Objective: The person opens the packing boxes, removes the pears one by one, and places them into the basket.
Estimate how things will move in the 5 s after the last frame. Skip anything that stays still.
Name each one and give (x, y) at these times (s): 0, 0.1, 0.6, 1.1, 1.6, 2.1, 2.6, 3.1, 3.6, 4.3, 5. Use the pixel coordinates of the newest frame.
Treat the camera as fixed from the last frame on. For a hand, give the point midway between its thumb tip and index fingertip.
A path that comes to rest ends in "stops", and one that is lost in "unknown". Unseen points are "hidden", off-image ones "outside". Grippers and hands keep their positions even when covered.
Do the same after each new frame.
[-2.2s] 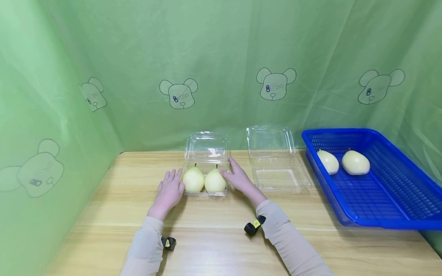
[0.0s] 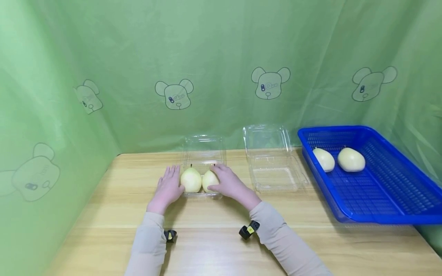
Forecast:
pale yellow pear: (211, 181) (211, 181) (210, 181) (210, 181) (209, 178) (209, 176) (213, 170) (217, 166) (229, 163) (257, 159) (272, 159)
right hand: (220, 177) (220, 177) (218, 179) (217, 180) (215, 177) (215, 175) (219, 168) (223, 164) (234, 161) (262, 157) (278, 157)

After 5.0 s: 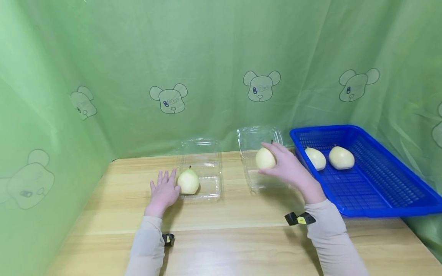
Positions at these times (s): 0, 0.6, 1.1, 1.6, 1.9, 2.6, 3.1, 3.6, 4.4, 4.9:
pale yellow pear: (266, 159) (280, 154) (293, 148) (304, 143) (313, 139) (321, 143) (323, 150) (324, 157) (324, 162) (323, 166)
right hand: (271, 157) (284, 152) (297, 147) (308, 140) (315, 136) (325, 138) (326, 145) (327, 153) (327, 158) (327, 159)

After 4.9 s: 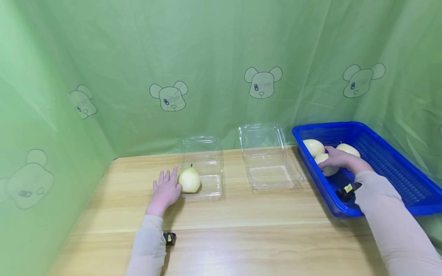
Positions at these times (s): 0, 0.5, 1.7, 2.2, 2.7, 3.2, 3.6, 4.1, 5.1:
right hand: (331, 157) (332, 156) (333, 151) (335, 144) (338, 129) (346, 118) (358, 110) (348, 107) (312, 120)

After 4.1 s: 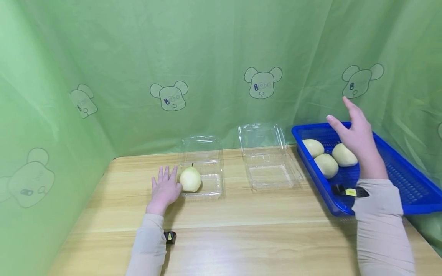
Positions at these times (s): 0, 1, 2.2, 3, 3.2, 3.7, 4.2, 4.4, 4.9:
right hand: (347, 107) (311, 119) (253, 138) (221, 152) (216, 155) (207, 164) (203, 171) (202, 171) (200, 174)

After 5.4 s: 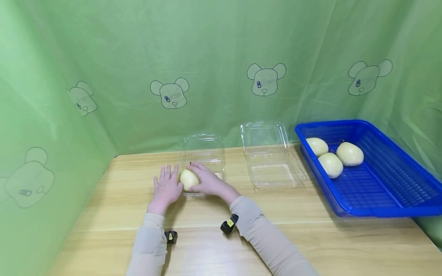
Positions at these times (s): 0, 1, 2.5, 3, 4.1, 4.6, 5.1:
pale yellow pear: (190, 179) (189, 180) (193, 177) (198, 173) (214, 162) (223, 159) (236, 156)
right hand: (199, 176) (198, 178) (202, 176) (206, 173) (222, 163) (230, 160) (244, 157)

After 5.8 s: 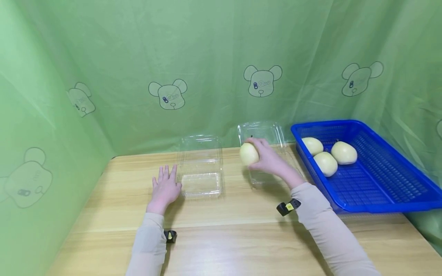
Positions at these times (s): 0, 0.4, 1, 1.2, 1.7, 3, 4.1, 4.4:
pale yellow pear: (249, 154) (257, 150) (276, 139) (282, 137) (302, 134) (332, 135) (344, 149) (345, 151)
right hand: (257, 154) (266, 150) (285, 139) (291, 137) (308, 134) (338, 133) (352, 145) (353, 147)

